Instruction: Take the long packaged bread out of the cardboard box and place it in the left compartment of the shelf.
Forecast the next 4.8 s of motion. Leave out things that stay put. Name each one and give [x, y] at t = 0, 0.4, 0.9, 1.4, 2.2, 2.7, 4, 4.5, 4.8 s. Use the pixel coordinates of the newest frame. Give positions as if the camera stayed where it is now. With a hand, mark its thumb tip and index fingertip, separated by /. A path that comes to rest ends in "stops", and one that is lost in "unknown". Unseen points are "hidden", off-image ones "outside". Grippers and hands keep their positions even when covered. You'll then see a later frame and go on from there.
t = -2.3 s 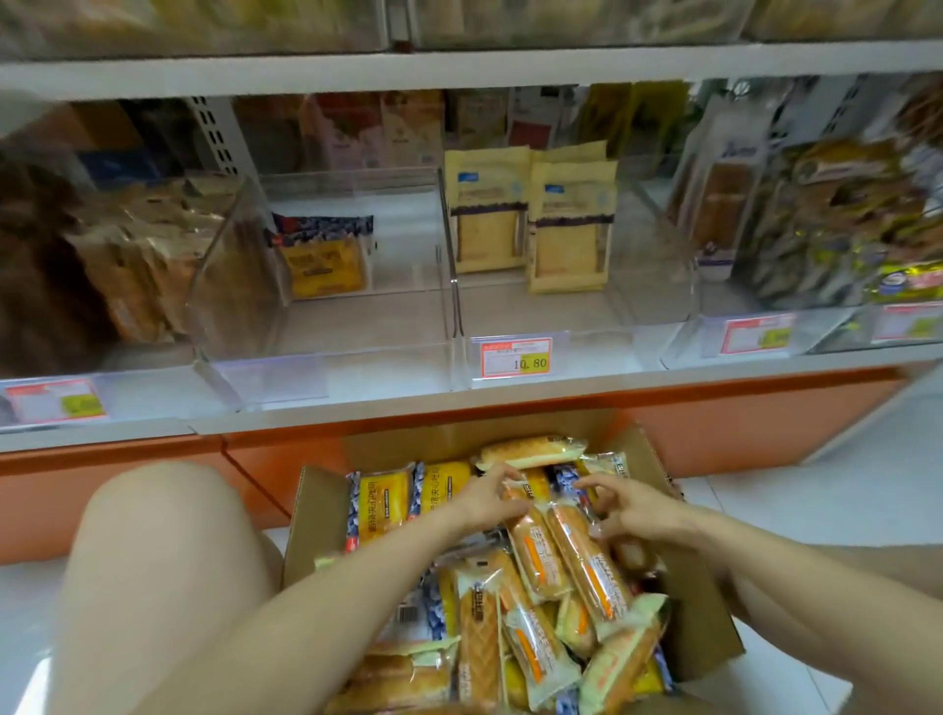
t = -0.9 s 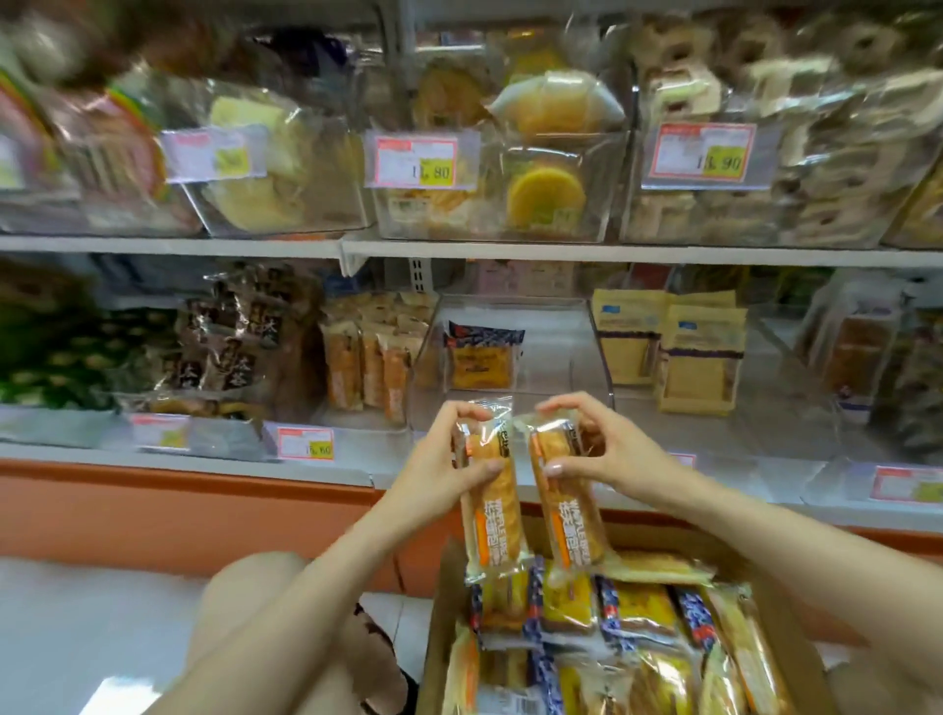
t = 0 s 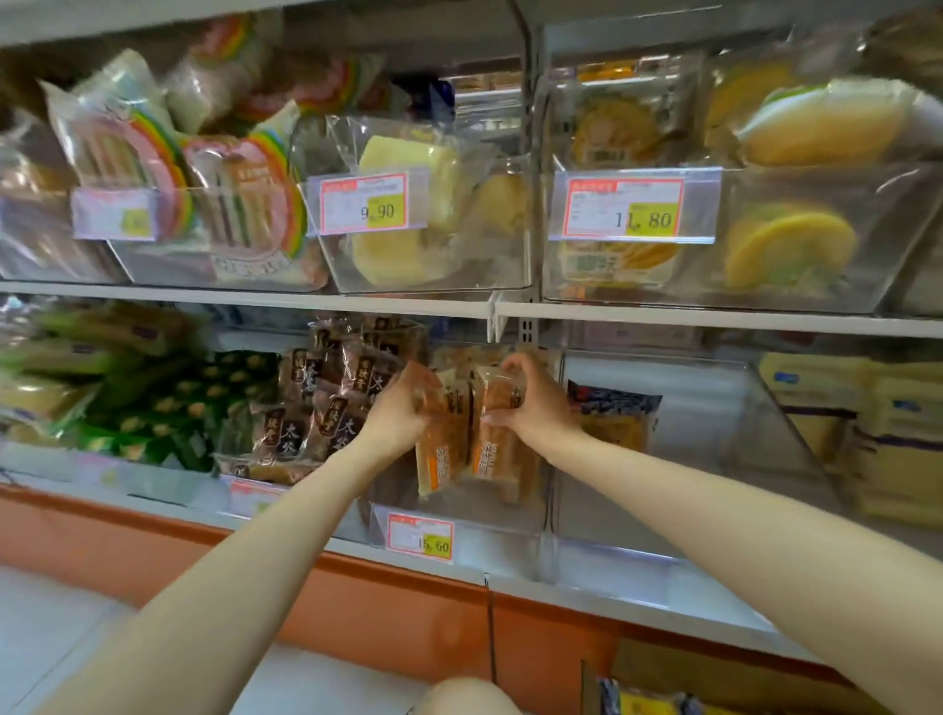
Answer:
long packaged bread: [497, 427] [481, 453] [476, 444] [479, 453] [478, 444] [476, 448] [475, 454] [475, 454] [480, 447]
left hand: [446, 412]/[435, 384] [434, 418]/[434, 391] [427, 419]/[428, 397] [426, 420]/[431, 377] [481, 469]/[489, 443] [474, 481]/[480, 449] [435, 405]/[441, 377] [445, 460]/[453, 407] [445, 501]/[462, 434]
right hand: [481, 414]/[498, 369] [462, 434]/[470, 393] [467, 431]/[471, 391] [469, 437]/[476, 387] [522, 432]/[519, 427] [511, 445]/[521, 442] [505, 473]/[468, 444] [492, 469]/[472, 464] [542, 498]/[520, 502]

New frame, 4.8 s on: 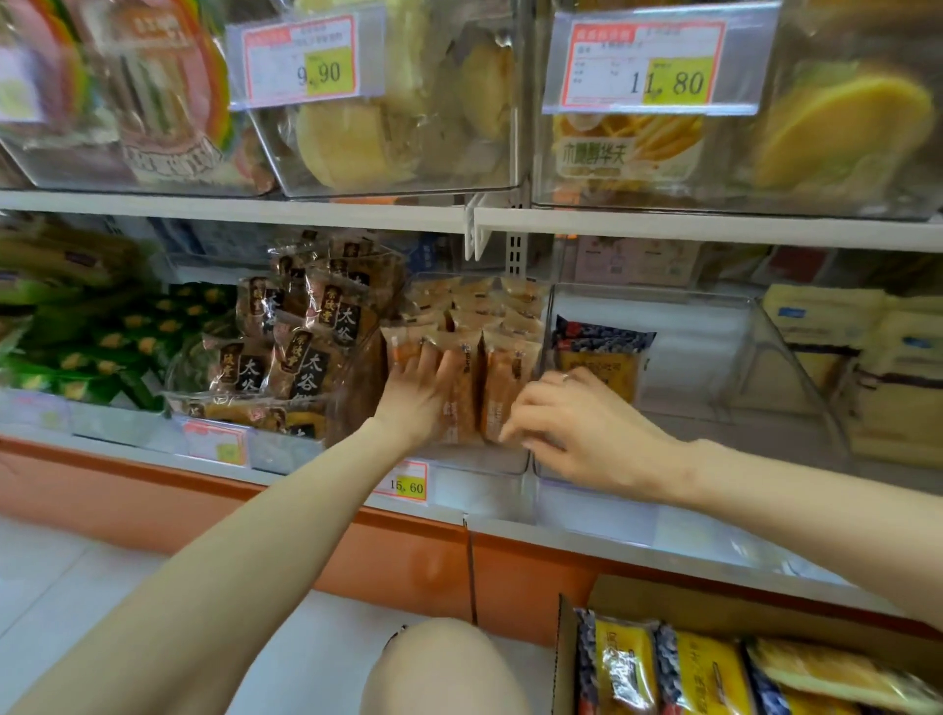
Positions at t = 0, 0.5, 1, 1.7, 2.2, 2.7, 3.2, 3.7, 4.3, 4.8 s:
long packaged bread: hidden hidden outside outside outside outside [776, 671] [432, 391] [448, 411] [452, 405]
long packaged bread: hidden hidden outside outside outside outside [937, 711] [537, 415] [502, 411] [501, 402]
left hand: [423, 442]/[441, 373] [447, 424]/[442, 363] [821, 677]/[812, 600] outside outside outside [692, 554]/[657, 491] [427, 345]/[404, 295] [452, 392]/[449, 349] [453, 412]/[438, 330]
right hand: [523, 438]/[500, 441] [665, 520]/[634, 504] [898, 710]/[854, 667] outside outside outside [817, 590]/[812, 516] [537, 369]/[566, 312] [499, 396]/[500, 345] [495, 388]/[499, 317]

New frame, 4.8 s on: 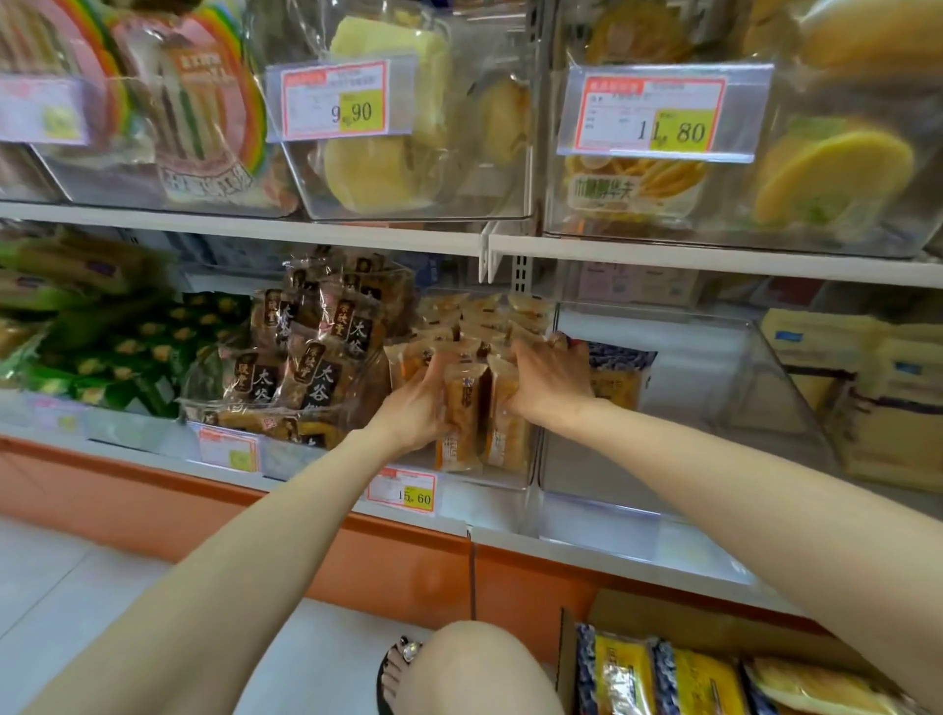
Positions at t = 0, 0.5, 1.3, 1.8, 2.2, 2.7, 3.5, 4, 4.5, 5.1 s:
long packaged bread: [410, 377] [410, 377] [410, 377] [410, 377] [410, 377] [410, 377] [407, 377] [423, 378] [425, 397] [425, 397]
left hand: [460, 425]/[448, 345] [453, 431]/[445, 347] [450, 438]/[446, 346] [448, 436]/[449, 362] [453, 432]/[439, 348] [457, 432]/[410, 351] [471, 442]/[413, 366] [447, 407]/[396, 369] [423, 450]/[405, 397] outside
right hand: [502, 403]/[506, 334] [507, 396]/[504, 357] [519, 388]/[528, 371] [531, 366]/[537, 372] [525, 374]/[529, 363] [556, 408]/[553, 387] [567, 424]/[562, 404] [583, 425]/[577, 406] [612, 451]/[601, 427] outside

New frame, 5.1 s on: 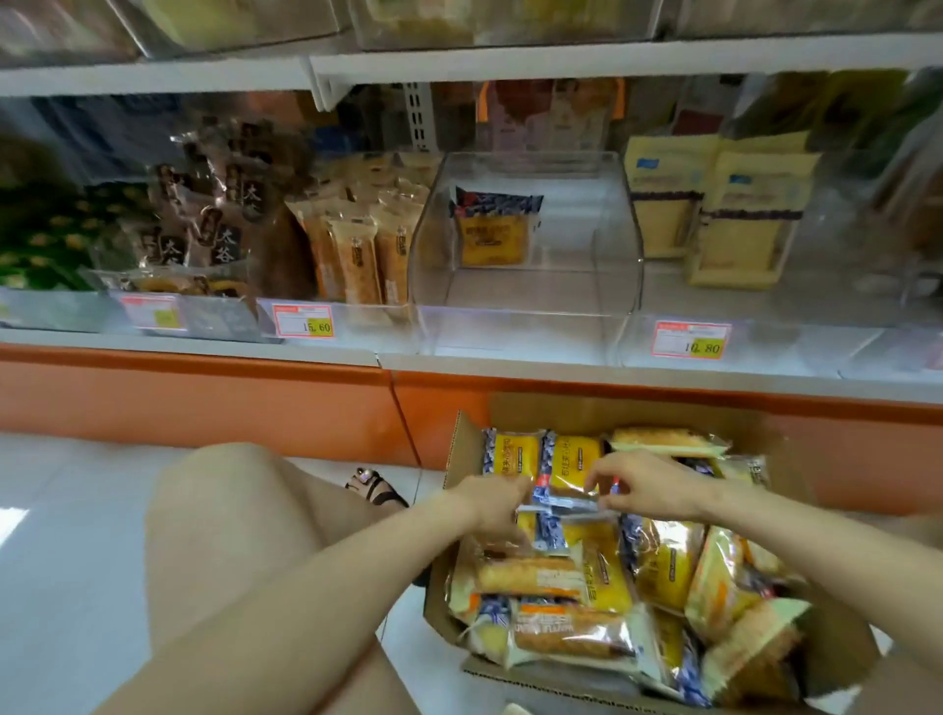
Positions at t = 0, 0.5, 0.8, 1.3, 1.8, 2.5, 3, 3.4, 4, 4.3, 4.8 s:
long packaged bread: [528, 576] [520, 532] [535, 531] [537, 480] [523, 486] [309, 241] [292, 250] [323, 271] [322, 273] [316, 265] [310, 259]
long packaged bread: [578, 634] [578, 634] [571, 639] [565, 582] [551, 587] [452, 272] [369, 244] [381, 268] [380, 277] [377, 274] [388, 262]
left hand: [529, 542]/[522, 498] [525, 556]/[506, 504] [512, 550]/[527, 503] [527, 481]/[517, 441] [526, 465]/[517, 436] [296, 208]/[287, 167] [278, 220]/[273, 188] [307, 233]/[315, 200] [306, 242]/[315, 202] [327, 251]/[341, 245] [364, 290]/[396, 293]
right hand: [594, 500]/[584, 489] [615, 612]/[605, 587] [613, 653]/[615, 633] [604, 545]/[611, 540] [580, 560]/[587, 541] [495, 247]/[508, 230] [382, 224]/[389, 208] [373, 241]/[380, 220] [374, 246]/[376, 219] [388, 232]/[390, 214] [416, 249]/[393, 238]

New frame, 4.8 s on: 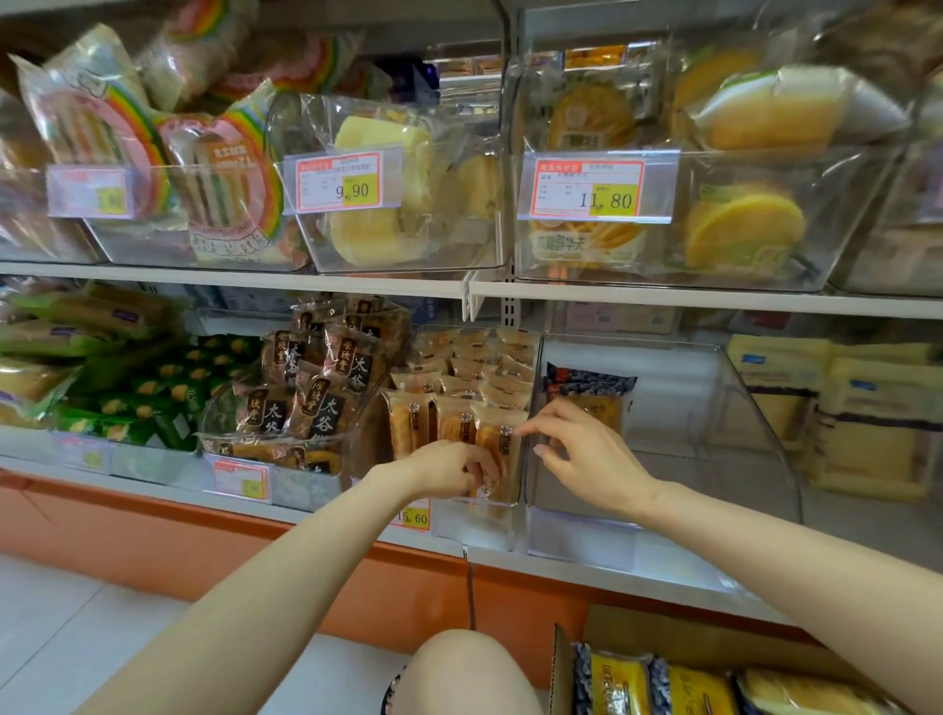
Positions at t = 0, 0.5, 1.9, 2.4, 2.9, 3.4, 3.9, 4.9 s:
long packaged bread: hidden hidden outside outside outside outside [522, 534] [443, 477]
long packaged bread: outside outside outside outside outside outside [644, 540] [494, 479]
left hand: [467, 476]/[497, 479] [477, 490]/[499, 483] outside outside outside outside/[805, 711] [548, 488]/[522, 469] [457, 462]/[430, 419]
right hand: [534, 444]/[510, 430] [587, 497]/[561, 475] outside outside outside outside [684, 537]/[674, 498] [479, 467]/[484, 428]

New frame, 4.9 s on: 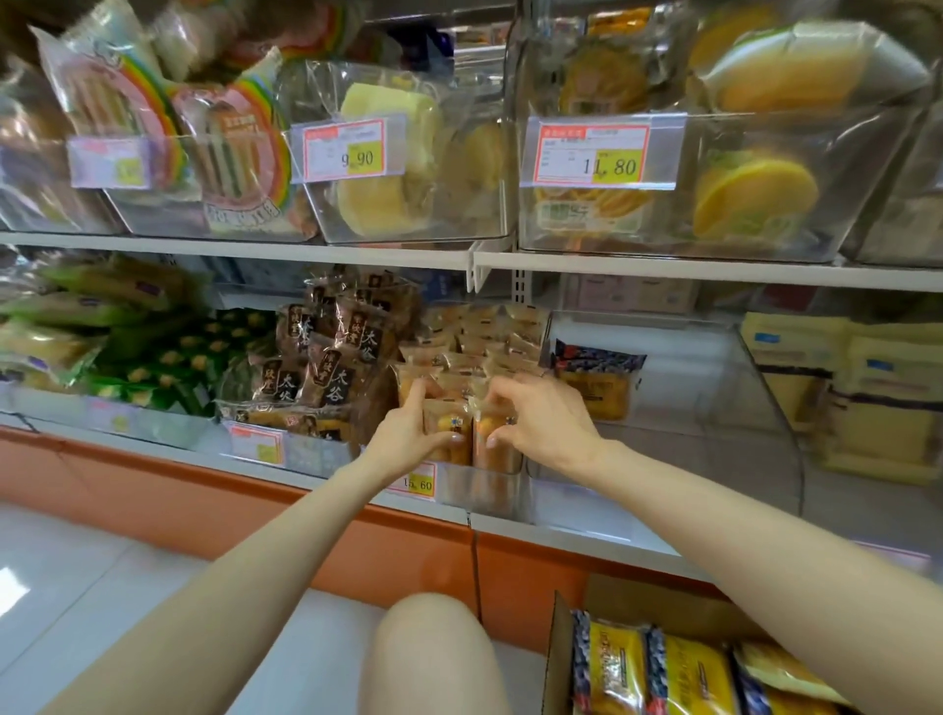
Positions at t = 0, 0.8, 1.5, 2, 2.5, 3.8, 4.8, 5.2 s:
long packaged bread: outside outside outside outside outside [523, 610] [399, 415] [386, 404]
long packaged bread: outside outside outside outside outside outside [491, 462] [395, 412]
left hand: [461, 433]/[436, 391] [446, 429]/[438, 397] [783, 628]/[777, 599] outside/[815, 690] [738, 688]/[732, 663] [542, 557]/[528, 565] [403, 404]/[392, 353] [380, 371]/[387, 355]
right hand: [482, 437]/[488, 400] [494, 437]/[497, 398] [902, 682]/[877, 641] outside outside outside [522, 451]/[524, 432] [425, 405]/[429, 373]

